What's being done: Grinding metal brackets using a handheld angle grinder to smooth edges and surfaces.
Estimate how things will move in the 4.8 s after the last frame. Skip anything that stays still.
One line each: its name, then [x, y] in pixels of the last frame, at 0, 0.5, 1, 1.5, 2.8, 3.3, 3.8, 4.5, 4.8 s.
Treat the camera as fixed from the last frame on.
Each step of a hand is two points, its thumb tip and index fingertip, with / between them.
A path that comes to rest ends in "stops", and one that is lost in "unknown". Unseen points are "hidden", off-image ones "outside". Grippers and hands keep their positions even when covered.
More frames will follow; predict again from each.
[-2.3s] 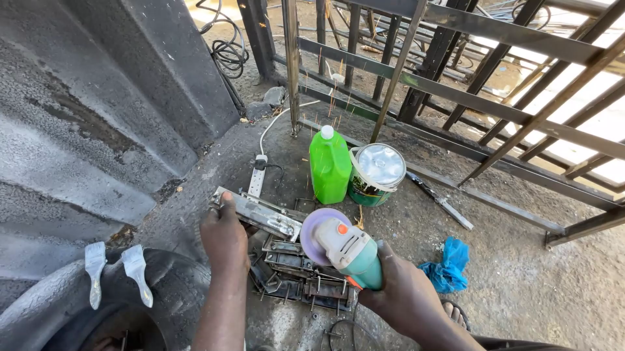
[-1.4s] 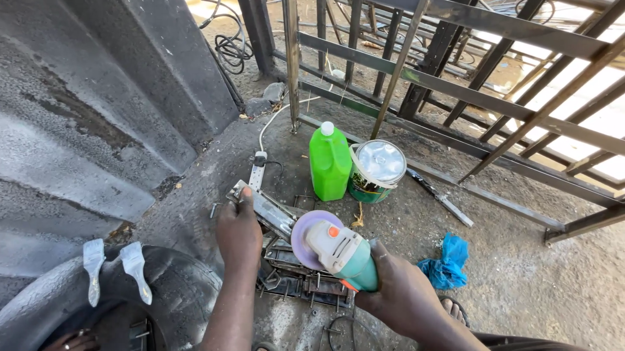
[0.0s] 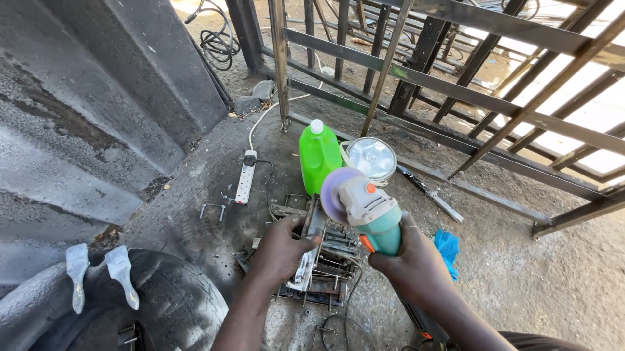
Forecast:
teal angle grinder: [381, 229] [378, 230] [382, 228] [384, 227] [376, 232] [374, 233] [393, 224] [381, 228] [366, 240]
left hand: [322, 238]/[313, 218] [317, 239]/[304, 215] [307, 243]/[308, 226] [306, 237]/[297, 218] [284, 204]/[316, 221] [286, 202]/[301, 215] [305, 230]/[299, 229] [305, 221]/[297, 216] [299, 220]/[294, 215]
right hand: [374, 260]/[384, 233] [372, 261]/[387, 236] [373, 259]/[385, 231] [373, 257]/[381, 228] [370, 262]/[384, 243] [370, 264]/[386, 239] [378, 249]/[394, 230] [374, 257]/[391, 236] [367, 272]/[386, 231]

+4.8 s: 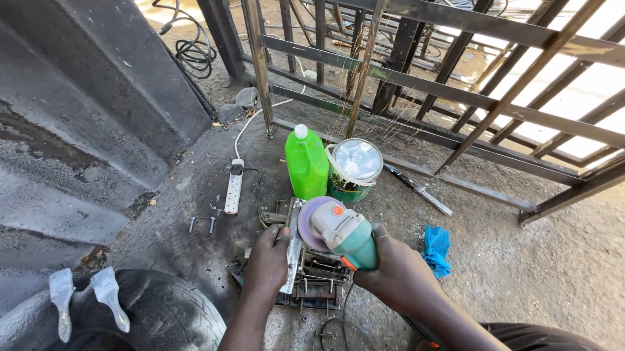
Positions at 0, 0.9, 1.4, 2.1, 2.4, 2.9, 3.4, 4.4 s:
teal angle grinder: [355, 244] [370, 232] [366, 233] [362, 240] [371, 233] [386, 224] [390, 224] [397, 219]
metal latch bracket: [291, 245] [301, 240] [304, 251] [280, 225] [281, 220] [288, 238] [273, 252] [236, 195]
left hand: [287, 229]/[282, 223] [293, 220]/[289, 225] [293, 234]/[288, 259] [267, 219]/[271, 237] [274, 224]/[278, 234] [281, 242]/[284, 236] [276, 224]/[273, 247] [204, 208]/[226, 203]
right hand: [358, 276]/[375, 233] [369, 267]/[384, 241] [366, 266]/[383, 237] [365, 272]/[378, 241] [366, 266]/[384, 222] [372, 250]/[381, 226] [373, 246]/[382, 225] [379, 238]/[384, 218]

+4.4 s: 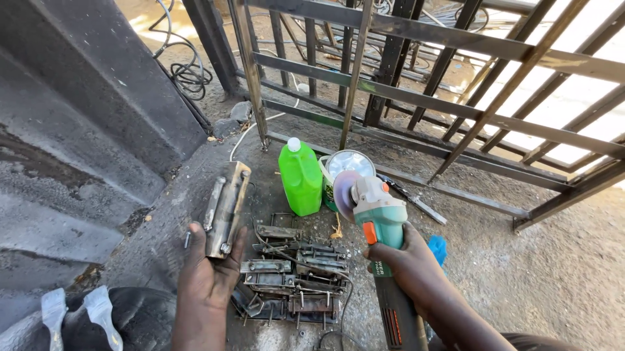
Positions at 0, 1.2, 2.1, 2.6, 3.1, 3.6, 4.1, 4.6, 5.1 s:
teal angle grinder: [385, 231] [389, 235] [346, 260] [331, 278] [328, 272] [328, 277] [334, 289] [320, 300] [324, 297]
metal latch bracket: [227, 211] [233, 205] [262, 252] [268, 256] [263, 258] [254, 256] [222, 233] [219, 235] [229, 237]
left hand: [194, 225]/[218, 218] [239, 237]/[233, 213] [237, 216]/[255, 226] [248, 227]/[258, 223] [240, 235]/[252, 238] [228, 235]/[239, 238] [204, 217]/[220, 225] [216, 213]/[214, 215] [225, 214]/[219, 206]
right hand: [367, 251]/[372, 230] [373, 247]/[380, 235] [338, 295]/[337, 251] [332, 312]/[324, 253] [327, 308]/[328, 269] [327, 312]/[328, 272] [336, 317]/[324, 289] [331, 316]/[302, 323] [334, 311]/[309, 317]

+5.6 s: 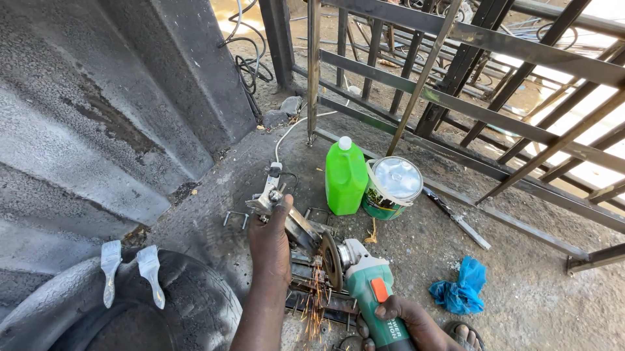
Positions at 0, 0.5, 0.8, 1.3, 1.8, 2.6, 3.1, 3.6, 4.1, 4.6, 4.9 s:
teal angle grinder: [371, 292] [372, 287] [375, 286] [385, 275] [383, 274] [386, 272] [387, 279] [395, 275] [392, 281] [410, 259] [404, 258]
metal latch bracket: [288, 219] [278, 216] [283, 218] [283, 224] [286, 234] [289, 241] [274, 230] [284, 221] [309, 230] [333, 236] [344, 246]
left hand: [289, 198]/[278, 191] [265, 194]/[261, 199] [272, 196]/[272, 195] [268, 194]/[263, 213] [276, 202]/[274, 220] [277, 207]/[271, 225] [255, 197]/[267, 211] [250, 196]/[268, 189] [283, 203]/[297, 212] [289, 200]/[303, 183] [292, 211]/[320, 213]
right hand: [378, 312]/[359, 318] [372, 314]/[366, 293] [369, 316]/[365, 286] [377, 305]/[383, 265] [377, 305]/[382, 268] [384, 307]/[398, 261] [384, 312]/[388, 275] [388, 306]/[388, 263] [384, 317]/[375, 262] [405, 295]/[417, 265] [403, 291]/[424, 269]

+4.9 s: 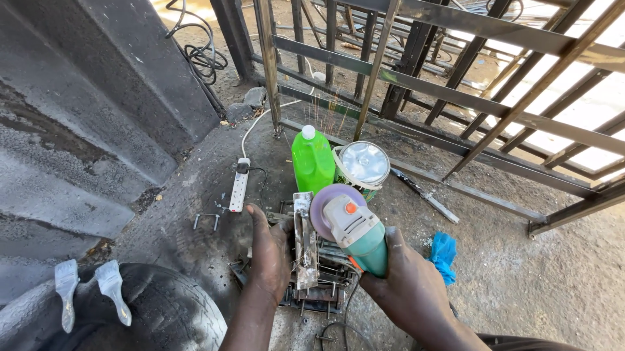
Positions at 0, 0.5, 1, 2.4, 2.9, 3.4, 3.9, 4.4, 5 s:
teal angle grinder: [365, 246] [365, 249] [361, 254] [362, 245] [353, 271] [355, 271] [351, 278] [363, 258] [344, 282]
metal latch bracket: [305, 240] [307, 240] [305, 241] [304, 237] [276, 229] [277, 226] [250, 215] [216, 220] [213, 225]
left hand: [243, 211]/[281, 208] [245, 210]/[258, 207] [241, 211]/[285, 213] [238, 209]/[269, 213] [279, 207]/[257, 219] [273, 206]/[268, 204] [236, 198]/[243, 208] [181, 219]/[207, 202] [200, 201]/[192, 211]
right hand: [366, 278]/[386, 254] [367, 285]/[383, 257] [367, 290]/[381, 256] [364, 280]/[378, 247] [368, 308]/[378, 277] [370, 306]/[381, 280] [368, 313]/[369, 266] [345, 296]/[360, 238] [336, 298]/[331, 310]

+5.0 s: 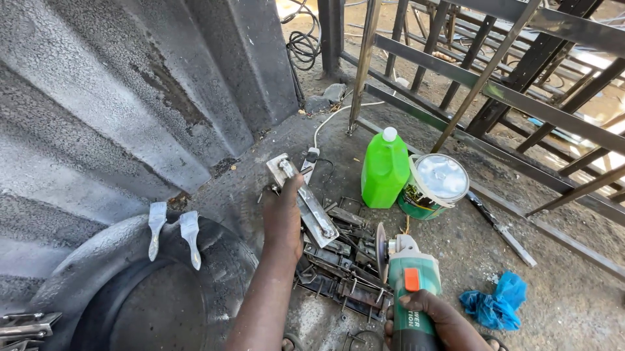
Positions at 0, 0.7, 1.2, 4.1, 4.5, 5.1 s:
teal angle grinder: [413, 288] [425, 280] [420, 287] hidden [420, 286] [431, 278]
metal latch bracket: [303, 200] [289, 212] outside hidden hidden hidden
metal latch bracket: hidden hidden hidden [332, 214] [346, 216] [366, 236]
left hand: [303, 174]/[282, 184] [279, 184]/[270, 181] outside [342, 183]/[307, 199] [329, 182]/[342, 195] [361, 191]/[359, 200]
right hand: [403, 300]/[394, 312] [417, 290]/[406, 293] [411, 297]/[408, 290] unknown

